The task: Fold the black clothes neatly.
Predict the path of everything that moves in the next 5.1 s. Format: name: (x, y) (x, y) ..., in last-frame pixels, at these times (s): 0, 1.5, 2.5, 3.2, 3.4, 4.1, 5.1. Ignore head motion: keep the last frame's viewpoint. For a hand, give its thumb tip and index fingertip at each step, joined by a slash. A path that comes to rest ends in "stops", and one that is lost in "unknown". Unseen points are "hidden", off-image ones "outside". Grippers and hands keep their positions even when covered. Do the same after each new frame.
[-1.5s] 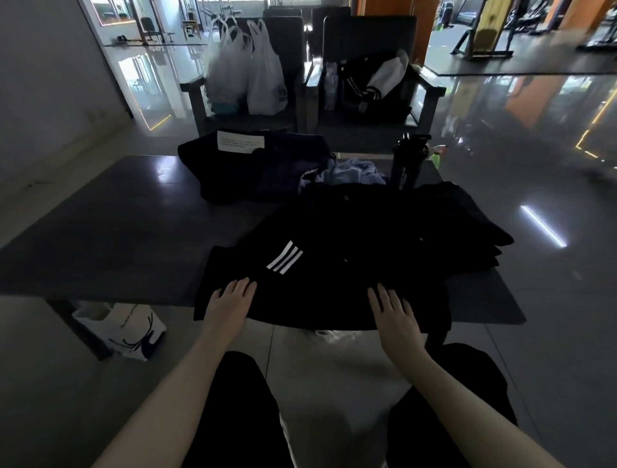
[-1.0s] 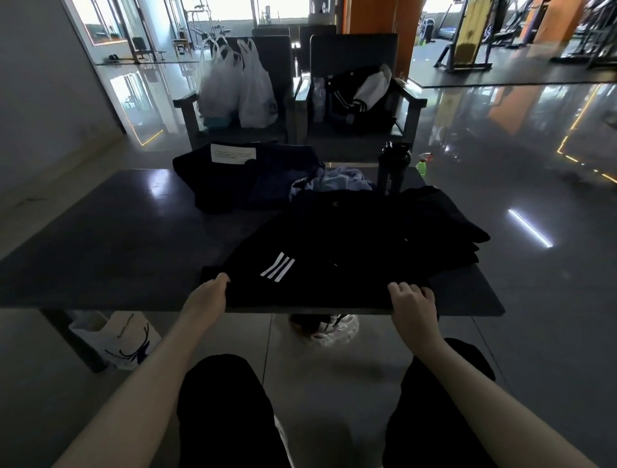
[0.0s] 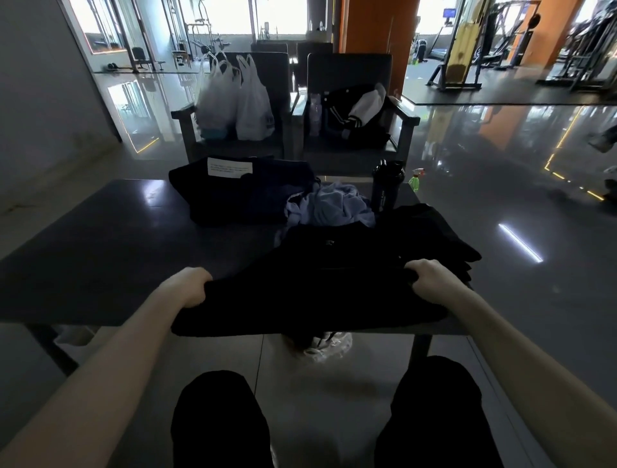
black shorts with white stripes: (313, 288) (308, 269) (265, 289) (298, 286) (299, 286) (316, 288) (292, 290)
left hand: (199, 292)/(208, 296) (284, 279)/(275, 262) (188, 315)/(154, 337) (248, 312)/(267, 299) (254, 318)/(268, 298) (286, 310)/(281, 292) (276, 303)/(267, 289)
right hand: (417, 281)/(400, 275) (341, 284)/(342, 266) (301, 305)/(312, 281) (307, 305)/(311, 282) (308, 305)/(311, 283) (363, 300)/(388, 296) (325, 314)/(317, 294)

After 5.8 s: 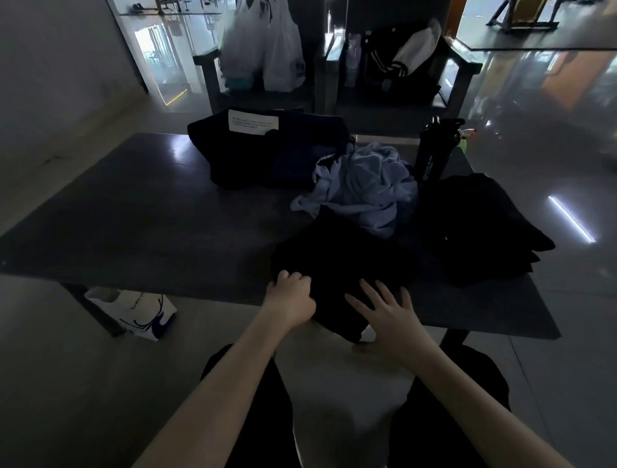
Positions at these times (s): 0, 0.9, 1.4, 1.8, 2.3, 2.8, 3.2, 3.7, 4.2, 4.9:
black shorts with white stripes: (339, 273) (355, 274) (360, 273) (355, 261) (353, 254) (349, 255) (350, 256) (352, 261) (351, 279) (364, 282)
left hand: (306, 297)/(309, 283) (315, 307)/(323, 286) (323, 284)/(326, 274) (324, 248)/(324, 245) (326, 229)/(314, 222) (311, 234)/(305, 233) (325, 226)/(318, 217) (335, 254)/(335, 235) (342, 274)/(331, 255) (350, 259)/(322, 243)
right hand: (351, 341)/(346, 290) (387, 313)/(382, 291) (387, 319)/(387, 264) (400, 258)/(397, 266) (384, 257)/(388, 253) (389, 243)/(399, 258) (385, 243)/(402, 243) (383, 248)/(383, 232) (370, 269)/(379, 256) (377, 291)/(375, 268)

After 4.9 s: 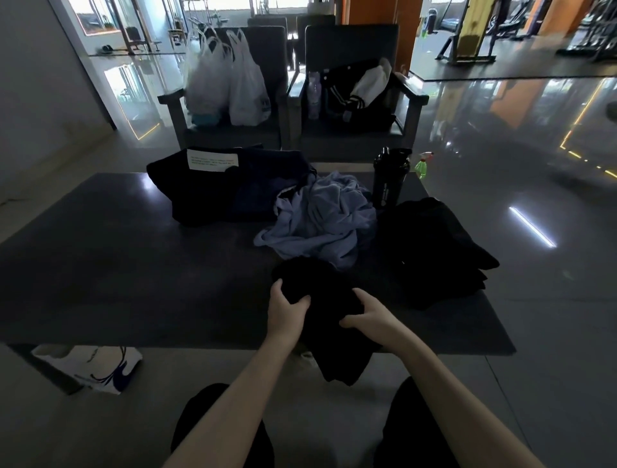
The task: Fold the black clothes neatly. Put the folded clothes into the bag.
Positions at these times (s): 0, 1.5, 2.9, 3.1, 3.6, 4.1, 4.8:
black shorts with white stripes: (326, 314) (436, 236) (446, 205) (413, 168) (259, 135) (249, 128) (250, 136)
left hand: (310, 292)/(283, 277) (436, 225)/(402, 227) (434, 184)/(406, 178) (400, 134)/(364, 152) (222, 137)/(227, 144) (190, 125)/(195, 132) (201, 168)/(207, 164)
right hand: (339, 322)/(336, 299) (446, 224)/(449, 247) (450, 186)/(450, 185) (417, 146)/(416, 146) (250, 115)/(254, 109) (259, 117)/(252, 111) (260, 126)/(256, 119)

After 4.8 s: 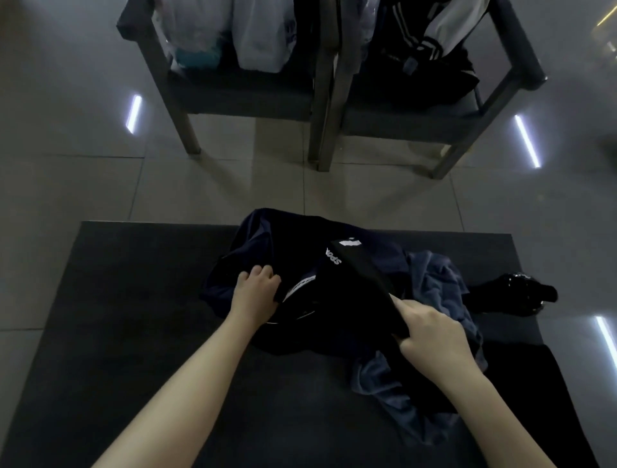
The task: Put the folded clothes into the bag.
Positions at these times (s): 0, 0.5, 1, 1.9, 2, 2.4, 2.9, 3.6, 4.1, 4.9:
black shorts with white stripes: (371, 309) (375, 313) (324, 317) (297, 280) (296, 276) (267, 280) (284, 297) (284, 297) (284, 297) hidden
folded black sports shirt: (535, 400) (535, 400) (535, 400) (535, 400) (535, 400) (535, 400) (535, 400) (535, 400) (535, 400) (512, 414)
navy duffel bag: (289, 275) (295, 275) (304, 273) (301, 291) (300, 293) (294, 296) (300, 300) (283, 293) stops
left hand: (275, 295)/(277, 277) (270, 281)/(271, 282) (277, 221)/(272, 227) (269, 232)/(264, 237) (265, 227)/(259, 234) (244, 238)/(240, 246) (259, 253)/(257, 239) (392, 367)/(389, 370) (531, 419)/(521, 396) (525, 426)/(522, 403)
right hand: (399, 323)/(381, 283) (396, 334)/(381, 290) (367, 335)/(327, 303) (338, 278)/(326, 241) (343, 278)/(333, 256) (297, 296)/(291, 278) (320, 306)/(322, 283) (468, 401)/(468, 370) (586, 428)/(583, 405) (537, 404)/(536, 399)

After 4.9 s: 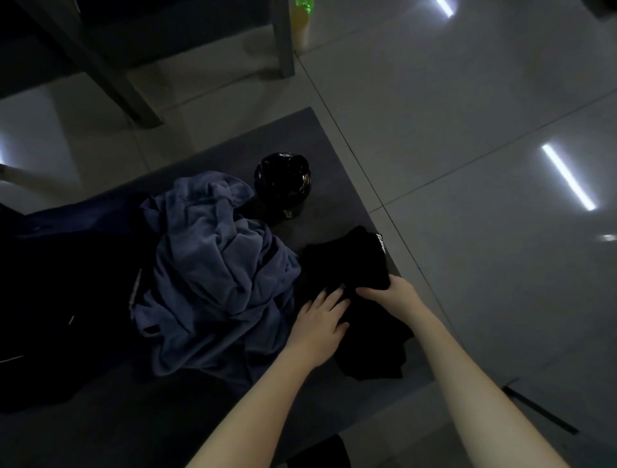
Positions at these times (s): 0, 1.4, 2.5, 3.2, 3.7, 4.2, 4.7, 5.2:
folded black sports shirt: (362, 304) outside outside outside outside stops
navy duffel bag: (63, 299) (57, 307) (66, 295) (60, 301) (82, 292) (84, 298) (77, 293) (50, 304)
left hand: (346, 319)/(348, 294) outside outside outside outside outside outside outside
right hand: (356, 290)/(368, 281) outside outside outside (9, 402)/outside (37, 372)/(19, 353) outside outside

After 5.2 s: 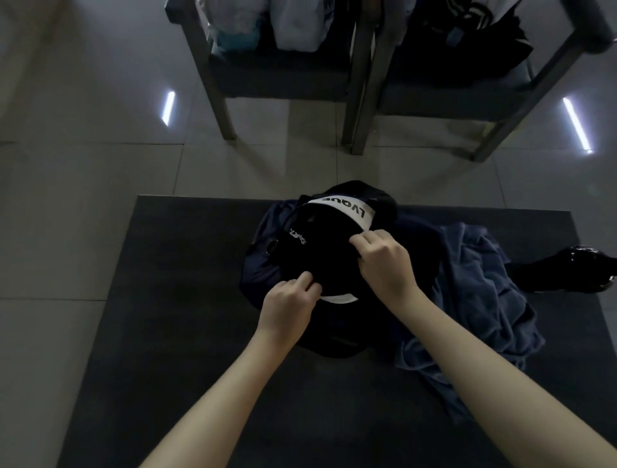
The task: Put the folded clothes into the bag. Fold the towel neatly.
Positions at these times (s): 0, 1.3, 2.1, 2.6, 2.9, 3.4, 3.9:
navy duffel bag: (335, 268) (340, 282) (340, 283) (337, 282) (341, 283) stops
blue-grey towel: (477, 304) (477, 304) (477, 304) (477, 304) (477, 304) (475, 311) (461, 312)
left hand: (309, 299)/(312, 297) (332, 338)/(328, 318) (335, 330)/(336, 325) (317, 325)/(317, 323) (359, 326)/(359, 309) (455, 368)/(451, 349) (439, 378)/(437, 376)
right hand: (370, 256)/(360, 252) (392, 334)/(393, 301) (393, 291)/(381, 284) (458, 332)/(449, 318) (481, 343)/(471, 330) (510, 358)/(503, 334) (512, 388)/(508, 373)

